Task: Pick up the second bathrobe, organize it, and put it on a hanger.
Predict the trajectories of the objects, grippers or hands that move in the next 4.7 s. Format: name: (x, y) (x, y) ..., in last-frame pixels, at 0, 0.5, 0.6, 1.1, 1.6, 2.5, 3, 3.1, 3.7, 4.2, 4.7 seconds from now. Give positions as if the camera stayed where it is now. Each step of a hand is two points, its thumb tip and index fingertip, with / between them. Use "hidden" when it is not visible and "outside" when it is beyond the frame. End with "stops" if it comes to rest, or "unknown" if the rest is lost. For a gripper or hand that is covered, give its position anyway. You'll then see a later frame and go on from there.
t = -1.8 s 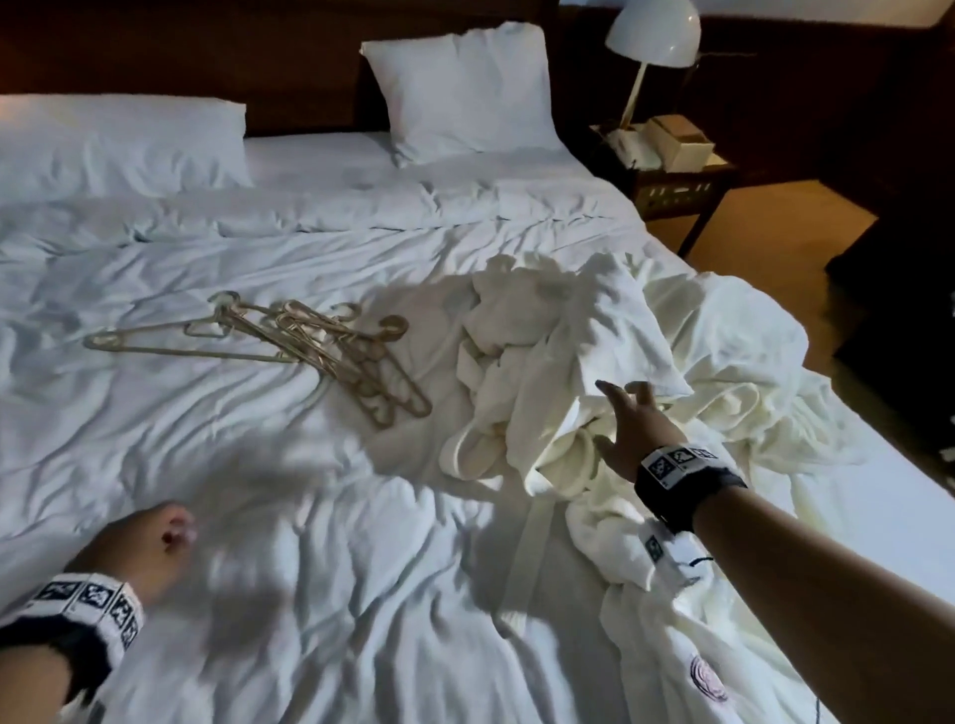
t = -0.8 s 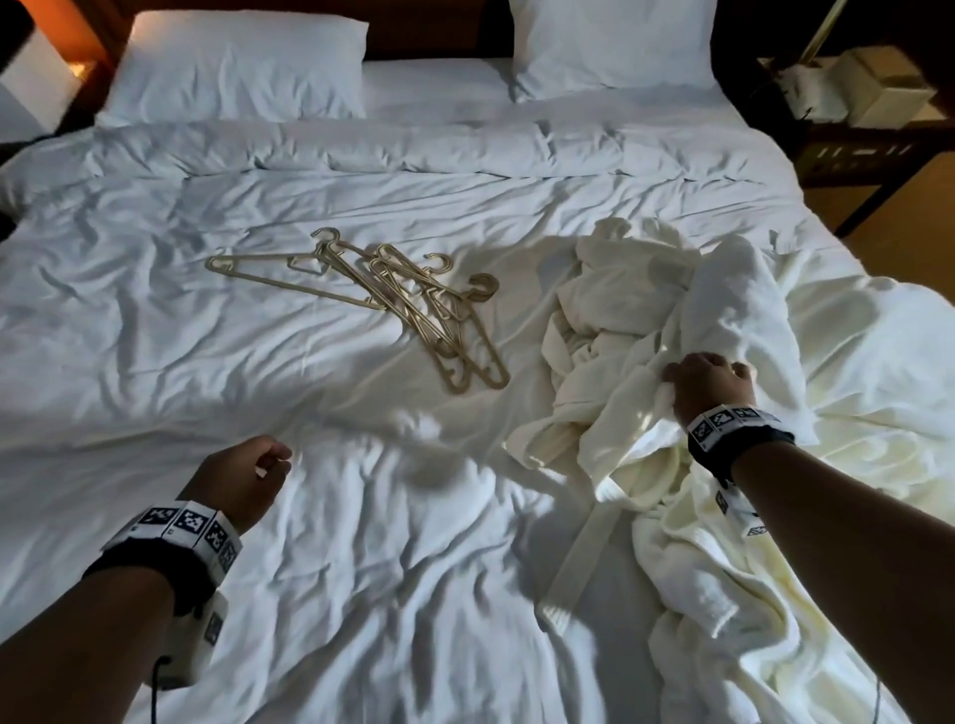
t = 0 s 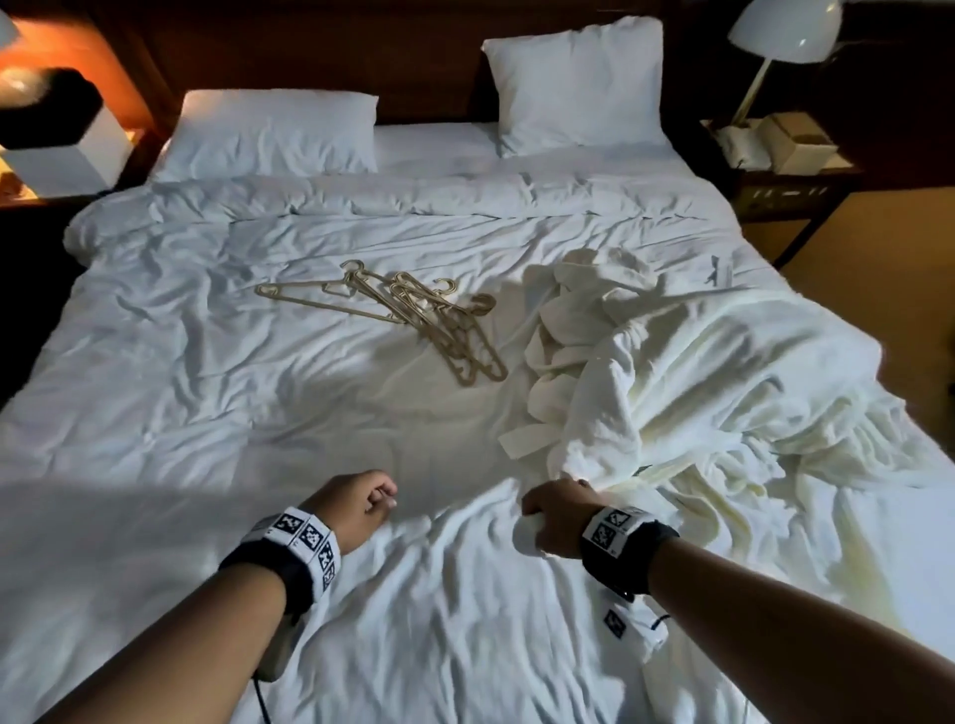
white bathrobe: (701, 373) (742, 383) (749, 373) (757, 341) (802, 363) (930, 472) outside outside hidden hidden hidden
left hand: (392, 503)/(394, 497) (535, 474)/(535, 471) (568, 461)/(566, 457) (648, 410)/(639, 414) (674, 446)/(654, 445) (839, 532)/(831, 506) unknown
right hand: (534, 540)/(523, 531) (646, 596)/(628, 563) (663, 570)/(650, 548) (724, 421)/(716, 397) (738, 419)/(725, 411) outside unknown

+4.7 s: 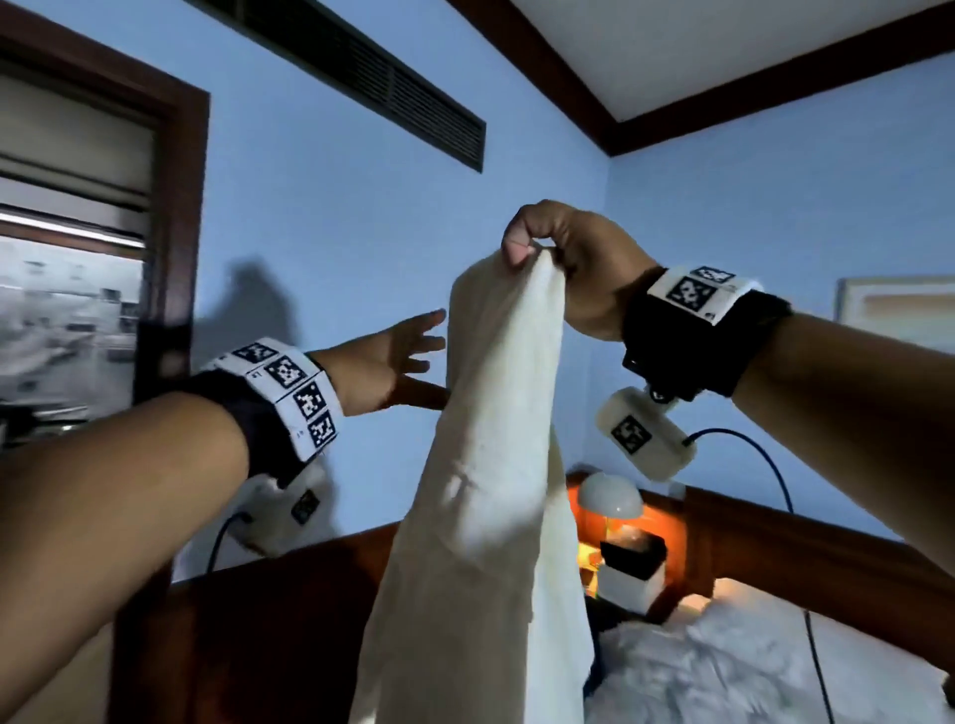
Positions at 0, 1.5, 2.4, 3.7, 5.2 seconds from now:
white bathrobe: (485, 515) outside hidden hidden hidden
left hand: (462, 402)/(462, 330) outside outside unknown
right hand: (528, 288)/(508, 277) outside unknown

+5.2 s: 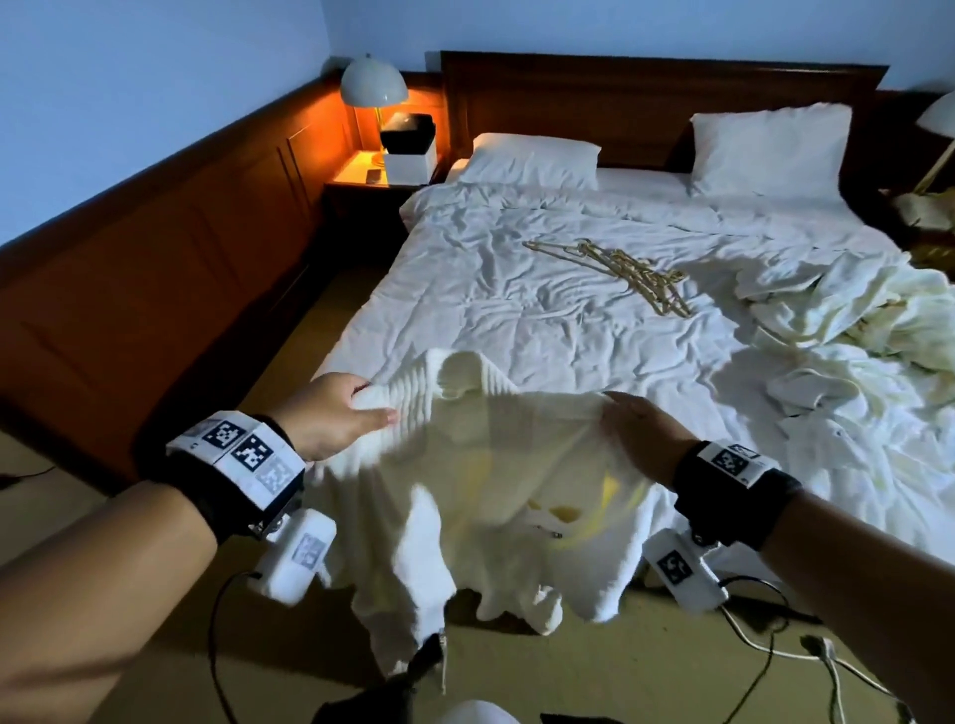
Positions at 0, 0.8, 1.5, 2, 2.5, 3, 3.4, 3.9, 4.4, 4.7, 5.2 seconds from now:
white bathrobe: (492, 485) (537, 487) (520, 499) (503, 473) (499, 310) (503, 276) (514, 328) (519, 345) (538, 344) (525, 358) (509, 379)
left hand: (403, 409)/(379, 393) (520, 478)/(508, 413) (475, 412)/(471, 418) (417, 349)/(386, 365) (424, 167)/(435, 172) (476, 186)/(473, 167) (513, 323)/(511, 317) (551, 362)/(543, 358) (575, 353)/(562, 348) (539, 375)/(524, 372) (534, 438)/(497, 442)
right hand: (598, 404)/(588, 417) (542, 360)/(540, 355) (541, 398)/(541, 377) (625, 368)/(632, 376) (602, 187)/(593, 184) (580, 200)/(583, 181) (599, 343)/(601, 339) (606, 385)/(601, 378) unknown

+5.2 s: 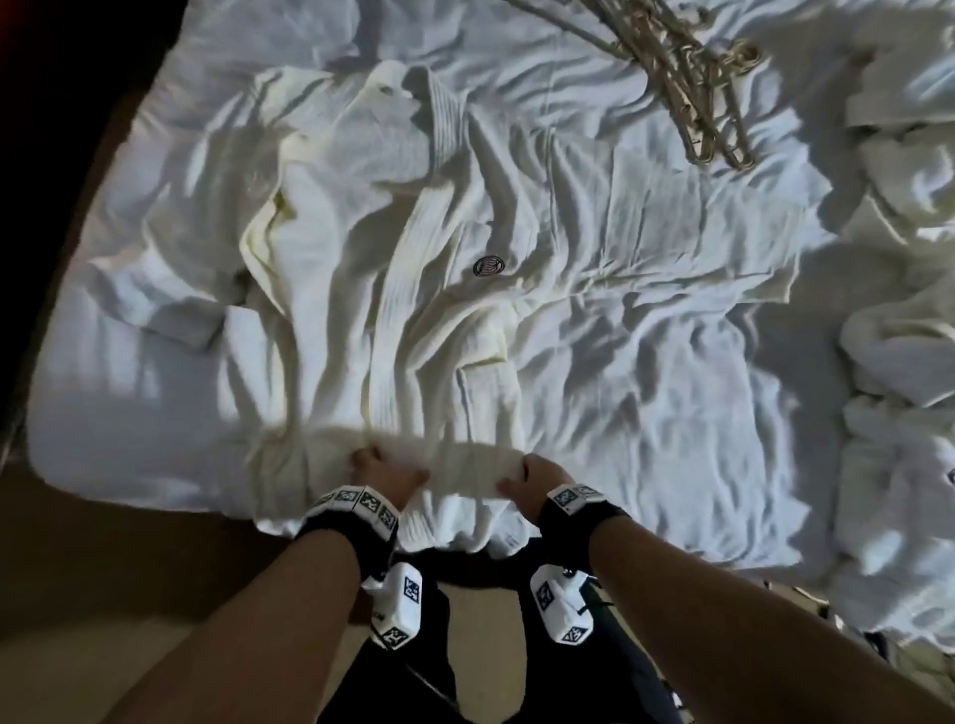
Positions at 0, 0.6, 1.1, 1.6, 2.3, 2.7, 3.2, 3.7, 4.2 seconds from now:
white bathrobe: (410, 306) (405, 323) (397, 321) (397, 321) (338, 273) (379, 295) (358, 298) (322, 361) (320, 386)
left hand: (430, 475)/(374, 465) (355, 539)/(343, 530) (283, 466)/(279, 456) (110, 351)/(106, 344) outside (114, 244)/(106, 235) (246, 435)/(245, 426) (186, 528)/(185, 523) (153, 580)/(144, 560)
right hand: (497, 484)/(513, 478) (494, 586)/(510, 565) (467, 463)/(471, 445) (264, 328)/(267, 323) (257, 247)/(275, 263) (395, 299)/(419, 318) (338, 387)/(361, 393) (353, 526)/(372, 524) (352, 610)/(382, 559)

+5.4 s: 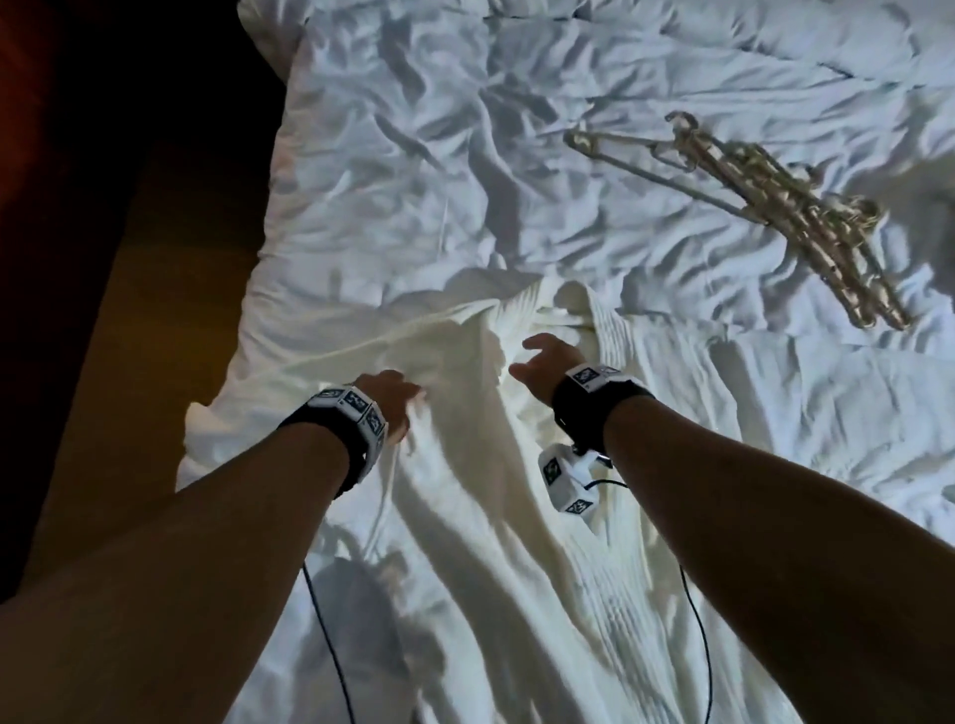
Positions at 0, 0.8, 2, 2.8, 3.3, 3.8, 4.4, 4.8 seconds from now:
white bathrobe: (560, 515) (551, 528) (579, 606) outside (695, 693) (636, 569) (630, 544) (609, 529)
left hand: (400, 415)/(422, 385) (364, 484)/(359, 471) outside outside outside outside (788, 681)/(756, 666) outside/(742, 694)
right hand: (509, 369)/(524, 347) (523, 421)/(524, 420) outside outside outside outside outside outside

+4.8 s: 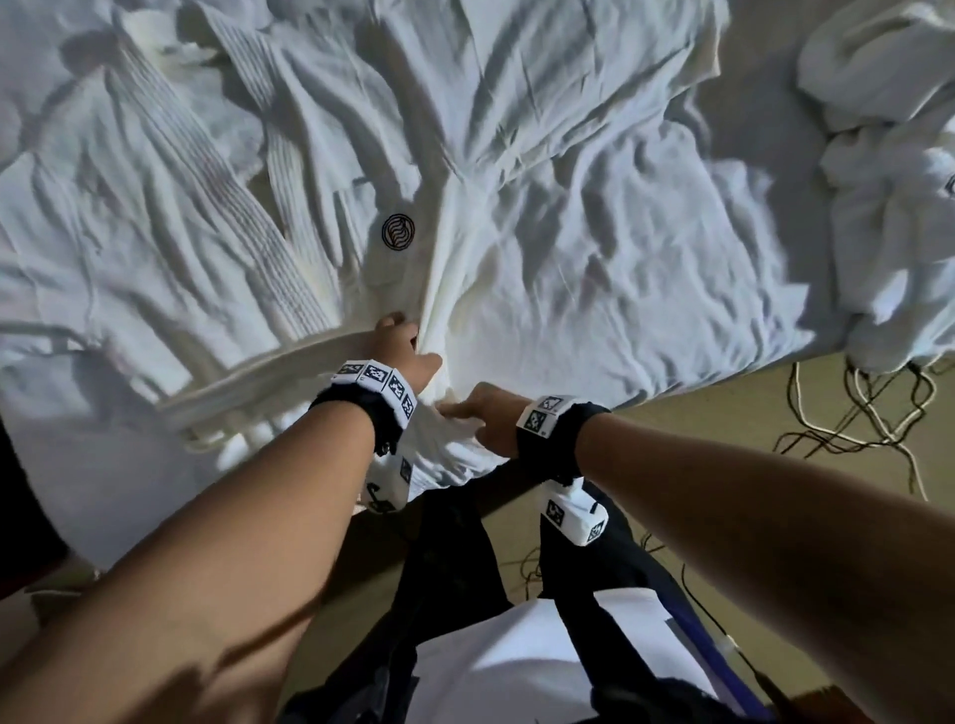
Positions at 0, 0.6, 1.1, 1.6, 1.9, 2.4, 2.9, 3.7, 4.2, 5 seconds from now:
white bathrobe: (313, 261) (301, 268) (314, 281) (317, 282) (315, 276) (320, 296) (332, 277) (332, 277) (332, 277) (346, 269)
gold plastic hanger: outside outside outside outside outside outside outside outside (279, 86) (266, 46)
left hand: (436, 359)/(422, 350) (366, 373)/(363, 369) (396, 427)/(366, 402) (341, 432)/(331, 410) (368, 423)/(354, 401) (466, 356)/(482, 339) (389, 64)/(399, 57) (334, 110)/(336, 95) (192, 192)/(166, 176) (139, 84)/(135, 74)
right hand: (485, 423)/(440, 416) (422, 415)/(441, 422) (439, 486)/(427, 477) (425, 455)/(448, 430) (520, 366)/(545, 391) (617, 207)/(650, 187) (581, 9)/outside outside outside (303, 56)/outside

